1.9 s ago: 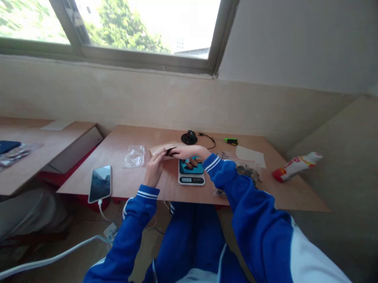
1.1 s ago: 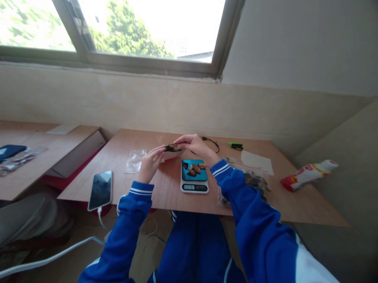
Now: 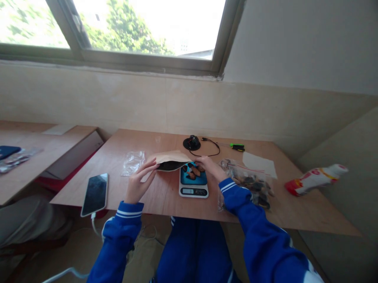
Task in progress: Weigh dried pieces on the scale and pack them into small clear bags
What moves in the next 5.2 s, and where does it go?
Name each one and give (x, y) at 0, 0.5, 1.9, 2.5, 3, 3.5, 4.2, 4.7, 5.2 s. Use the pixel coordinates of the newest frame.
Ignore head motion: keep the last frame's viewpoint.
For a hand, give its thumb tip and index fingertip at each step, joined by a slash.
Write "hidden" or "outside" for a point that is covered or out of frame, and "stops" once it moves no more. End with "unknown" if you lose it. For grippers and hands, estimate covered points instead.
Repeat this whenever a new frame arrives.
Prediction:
brown paper pouch with red label: (169, 161) (168, 160) (156, 142) stops
left hand: (156, 173)/(160, 167) (152, 173)/(155, 166) (152, 145)/(146, 133) (145, 153)/(138, 144) (168, 193)/(168, 184) (188, 182)/(183, 172) (173, 180)/(167, 173) (156, 175)/(153, 169) (155, 130)/(151, 124)
right hand: (196, 163)/(192, 162) (203, 177)/(201, 177) (209, 171)/(208, 170) (198, 165)/(191, 163) (199, 162)/(195, 153) (207, 164)/(203, 155) (208, 166)/(205, 165) (207, 161)/(203, 160) (204, 178)/(202, 174)

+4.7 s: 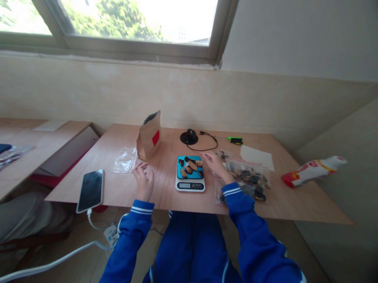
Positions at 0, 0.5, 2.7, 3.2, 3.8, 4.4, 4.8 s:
brown paper pouch with red label: (149, 136) (149, 136) (156, 159) (157, 161) (154, 160) (158, 152) (160, 154)
left hand: (152, 170)/(148, 164) (149, 124)/(145, 117) (164, 172)/(166, 169) (159, 174)/(159, 172) (150, 175)/(151, 174) (148, 155)/(148, 157) (150, 158)/(150, 159)
right hand: (204, 155)/(200, 155) (201, 172)/(200, 168) unknown

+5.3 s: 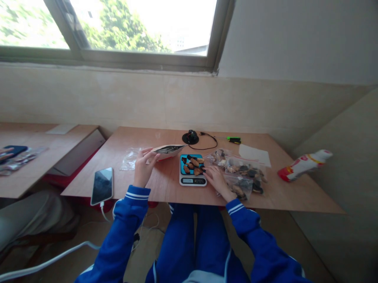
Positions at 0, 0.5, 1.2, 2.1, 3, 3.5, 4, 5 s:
brown paper pouch with red label: (167, 151) (166, 151) (167, 151) (167, 142) (167, 140) (164, 131) stops
small clear zip bag: (129, 159) (129, 159) (129, 159) (129, 159) (129, 159) (129, 159) (134, 156) (141, 162)
left hand: (159, 155)/(158, 157) (158, 156)/(158, 157) (158, 156)/(157, 157) (155, 135)/(154, 138) (155, 133)/(153, 137) (155, 124)/(153, 123) (142, 159)/(135, 155) (147, 177)/(144, 179)
right hand: (205, 173)/(202, 169) (215, 176)/(213, 174) (205, 166)/(205, 167) (204, 162)/(200, 161) (209, 173)/(208, 173) (211, 177)/(211, 179) (225, 188)/(220, 186) (216, 175)/(214, 175)

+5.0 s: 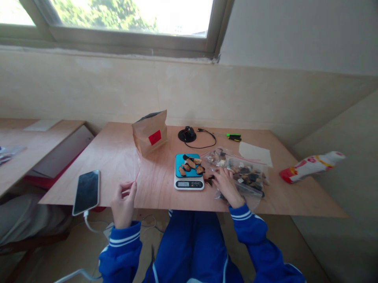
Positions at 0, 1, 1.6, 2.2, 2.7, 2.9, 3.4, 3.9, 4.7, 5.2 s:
small clear zip bag: (129, 167) (147, 164) (153, 159) (153, 163) (140, 178) (147, 179) (157, 178) (163, 173) (169, 165) (164, 166)
bunch of brown dried slices: (190, 165) (190, 165) (190, 165) (190, 165) (190, 165) (190, 165) (187, 164) (186, 162) (169, 161) (161, 166)
left hand: (136, 184)/(133, 186) (150, 187)/(144, 189) (165, 171)/(162, 173) (136, 173)/(133, 178) (137, 178)/(128, 174) (141, 176)/(138, 171) (151, 172)/(150, 170) (158, 165)/(157, 165) (165, 159)/(164, 161) (155, 161)/(155, 162)
right hand: (215, 177)/(212, 177) (178, 159)/(175, 153) (168, 169)/(165, 165) (177, 157)/(178, 157) (197, 165)/(194, 157) (199, 165)/(197, 156) (185, 172)/(185, 156) (186, 163)/(187, 162) (172, 151)/(171, 161) (174, 146)/(166, 152)

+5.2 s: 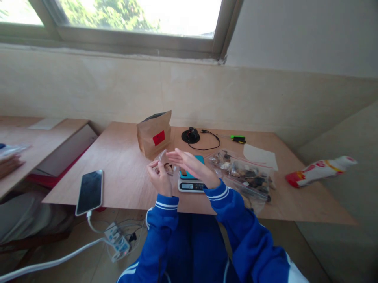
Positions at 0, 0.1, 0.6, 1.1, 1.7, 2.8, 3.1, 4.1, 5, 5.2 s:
small clear zip bag: (168, 167) (164, 165) (165, 167) (167, 168) (187, 175) (169, 189) (169, 188) (165, 188) (159, 187) (161, 187)
bunch of brown dried slices: (168, 168) (164, 168) (165, 170) (170, 171) (195, 206) (169, 209) (169, 206) (163, 205) (153, 200) (159, 204)
curved dark dried slice: hidden hidden hidden hidden hidden (210, 177) (210, 176) (211, 167) (199, 171) hidden
left hand: (159, 162)/(158, 163) (153, 163)/(152, 164) (152, 165)/(152, 167) (159, 168)/(158, 169) (162, 182)/(161, 174) (149, 184)/(153, 181) (148, 182)/(152, 181) (145, 182)/(149, 180) (138, 183)/(142, 181) (150, 180)/(153, 179)
right hand: (178, 147)/(170, 153) (180, 153)/(177, 148) (183, 164)/(179, 163) (171, 159)/(168, 152) (204, 178)/(196, 173) (206, 174)/(206, 172) (206, 173)/(207, 175) (210, 166)/(214, 153) (203, 167)/(199, 163) (184, 176)/(177, 175)

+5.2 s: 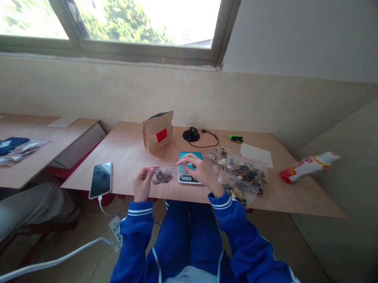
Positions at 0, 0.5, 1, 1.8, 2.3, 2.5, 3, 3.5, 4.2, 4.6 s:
small clear zip bag: (164, 176) (172, 153) (190, 149) (194, 143) (167, 145) (154, 159) (156, 163) stops
bunch of brown dried slices: (162, 178) (170, 156) (189, 157) (189, 156) (193, 157) (198, 158) (195, 159) stops
left hand: (154, 168)/(157, 169) (155, 156)/(159, 149) (183, 149)/(183, 143) (190, 140)/(192, 134) (156, 145)/(158, 142) (144, 157)/(146, 156) (210, 205)/(211, 189) (210, 205)/(211, 197) (190, 173)/(186, 169) (183, 165)/(181, 162)
right hand: (183, 165)/(177, 164) (186, 152)/(183, 148) (197, 154)/(193, 151) (194, 150)/(190, 149) (194, 150)/(194, 152) (202, 146)/(203, 147) (194, 147)/(193, 146) (191, 149)/(191, 148) (198, 149)/(196, 149) (201, 150)/(199, 148)

